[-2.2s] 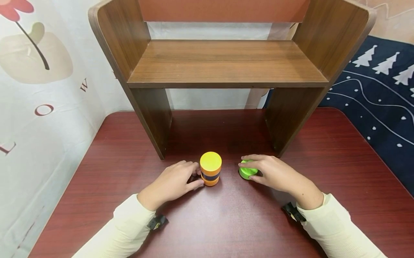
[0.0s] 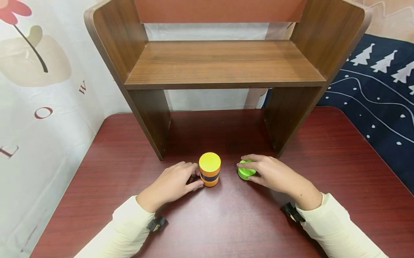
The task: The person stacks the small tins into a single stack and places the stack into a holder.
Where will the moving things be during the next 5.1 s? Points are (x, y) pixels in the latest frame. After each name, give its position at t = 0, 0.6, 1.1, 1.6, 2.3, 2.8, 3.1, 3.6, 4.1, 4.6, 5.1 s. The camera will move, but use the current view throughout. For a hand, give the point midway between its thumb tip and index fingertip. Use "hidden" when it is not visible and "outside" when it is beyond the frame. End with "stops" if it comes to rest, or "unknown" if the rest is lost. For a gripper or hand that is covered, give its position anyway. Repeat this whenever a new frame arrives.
green round tin: hidden hidden (246, 171) (245, 171) (243, 170) (242, 170) (241, 170) (240, 170) stops

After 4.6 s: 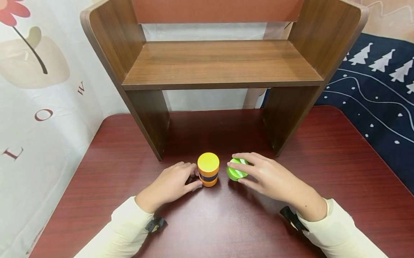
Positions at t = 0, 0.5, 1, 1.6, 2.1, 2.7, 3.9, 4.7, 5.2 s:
green round tin: (237, 170) (236, 169) (235, 168) (233, 166) (229, 164) (226, 163) (217, 158) (212, 156) (211, 157)
right hand: (229, 176) (227, 175) (227, 173) (224, 171) (221, 170) (217, 168) (207, 164) (203, 162) (202, 162)

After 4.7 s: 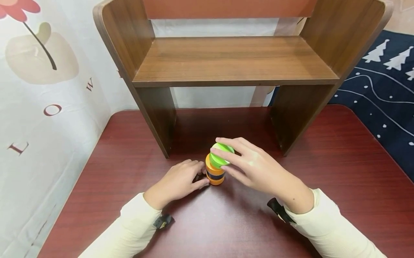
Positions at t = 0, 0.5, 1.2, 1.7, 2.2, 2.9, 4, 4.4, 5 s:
right hand: (212, 161) (211, 161) (210, 162) (208, 161) (207, 162) (206, 162) (207, 160) (212, 157) (216, 152)

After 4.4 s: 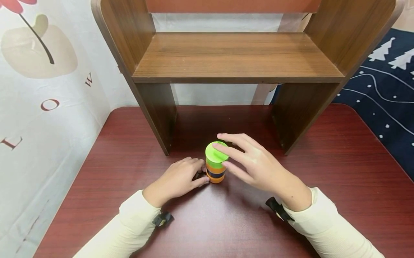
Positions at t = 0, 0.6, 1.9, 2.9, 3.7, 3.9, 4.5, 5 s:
right hand: (213, 156) (217, 151) (221, 145) (228, 141) (225, 145) (225, 146) (223, 150) (221, 154)

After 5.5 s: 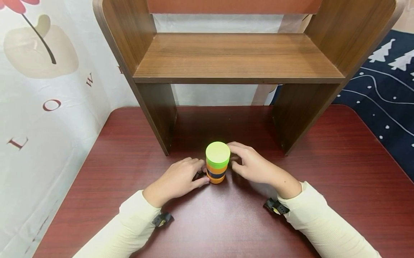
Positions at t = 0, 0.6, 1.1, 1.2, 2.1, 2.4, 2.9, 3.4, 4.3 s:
right hand: (219, 158) (219, 164) (219, 166) (219, 166) (216, 171) (215, 173) (213, 174) stops

